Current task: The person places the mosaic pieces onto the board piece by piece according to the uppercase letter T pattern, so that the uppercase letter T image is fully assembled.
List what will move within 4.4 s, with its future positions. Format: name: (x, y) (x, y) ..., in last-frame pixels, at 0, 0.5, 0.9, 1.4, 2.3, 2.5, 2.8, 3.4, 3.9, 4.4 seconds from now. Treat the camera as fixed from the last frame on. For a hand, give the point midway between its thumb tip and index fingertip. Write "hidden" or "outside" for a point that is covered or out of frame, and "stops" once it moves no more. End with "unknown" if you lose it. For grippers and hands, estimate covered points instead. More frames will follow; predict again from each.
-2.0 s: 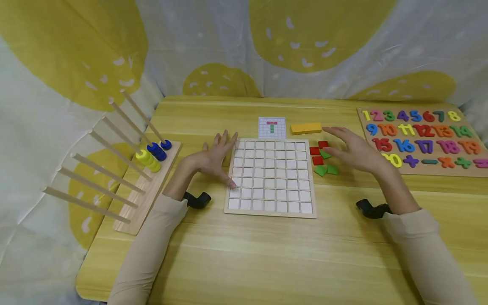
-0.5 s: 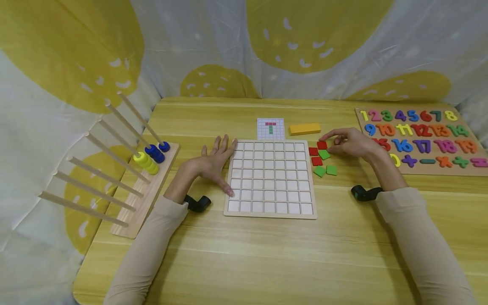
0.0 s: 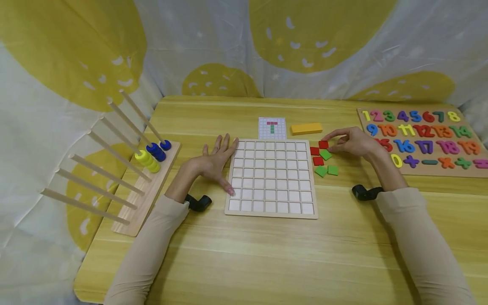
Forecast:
red square tile: (323, 144) (329, 142) (309, 143) (285, 151) (281, 154) stops
right hand: (321, 145) (325, 143) (306, 144) (282, 153) (277, 155) (277, 155) (279, 155) (307, 145) (315, 146) (313, 150)

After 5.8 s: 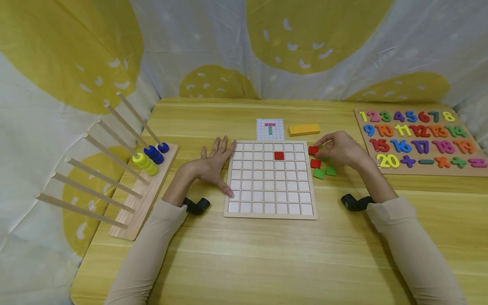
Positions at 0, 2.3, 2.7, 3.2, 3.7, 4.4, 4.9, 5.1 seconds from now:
red square tile: (313, 150) (268, 154) stops
right hand: (311, 152) (265, 157) (270, 153) (308, 151) (311, 162) stops

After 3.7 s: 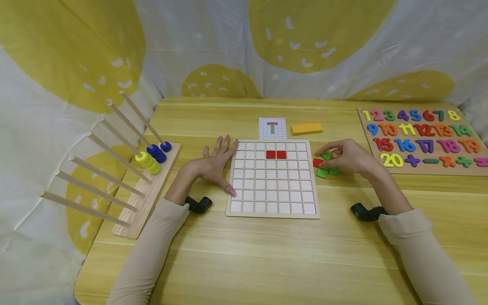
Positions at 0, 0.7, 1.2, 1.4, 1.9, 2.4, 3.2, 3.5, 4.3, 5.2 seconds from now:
red square tile: (318, 162) (318, 162) (317, 159) (317, 159) (319, 159) (318, 159) (293, 151) (274, 151) (262, 153) (260, 154)
right hand: (313, 161) (311, 163) (311, 161) (313, 161) (314, 161) (316, 162) (290, 152) (271, 152) (258, 155) (256, 156)

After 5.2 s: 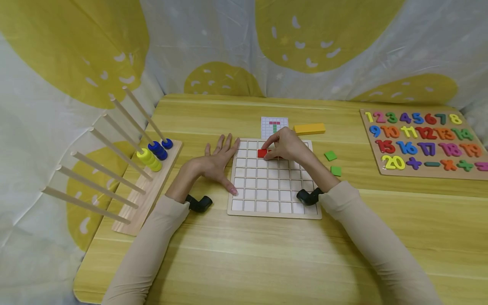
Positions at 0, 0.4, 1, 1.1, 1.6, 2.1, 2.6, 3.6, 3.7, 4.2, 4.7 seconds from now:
green square tile: (330, 155) (330, 155) (330, 155) (330, 155) (330, 155) (330, 155) (331, 156) (331, 156) (331, 156) (315, 152) (280, 159)
right hand: (258, 155) (258, 155) (262, 151) (267, 150) (308, 149) (327, 154) (327, 155) (329, 156) (328, 156) (312, 154) (278, 162)

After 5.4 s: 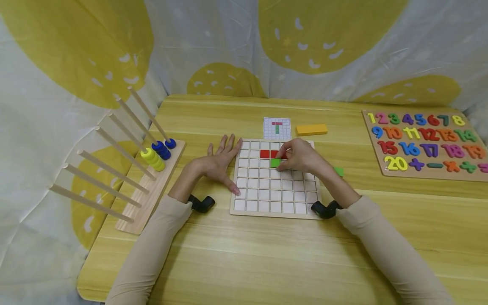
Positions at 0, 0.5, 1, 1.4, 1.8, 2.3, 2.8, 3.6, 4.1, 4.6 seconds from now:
green square tile: (339, 171) (339, 171) (339, 171) (339, 171) (339, 171) (339, 171) (339, 171) (338, 172) (338, 171) (329, 163)
right hand: (273, 165) (272, 165) (271, 165) (282, 159) (311, 158) (337, 175) (337, 174) (334, 173) (333, 172) (325, 164)

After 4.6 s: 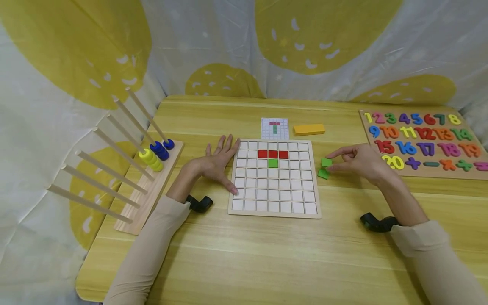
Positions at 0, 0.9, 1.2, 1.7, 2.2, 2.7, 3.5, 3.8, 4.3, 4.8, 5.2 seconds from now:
green square tile: (326, 163) (275, 173) stops
green square tile: (323, 174) (323, 174) (323, 174) (323, 174) (323, 174) (323, 174) (324, 173) (325, 173) (325, 171) (302, 169) (281, 177)
right hand: (323, 164) (271, 176) (270, 176) (269, 175) (270, 173) (306, 161) (321, 175) (320, 175) (322, 172) (299, 171) (278, 180)

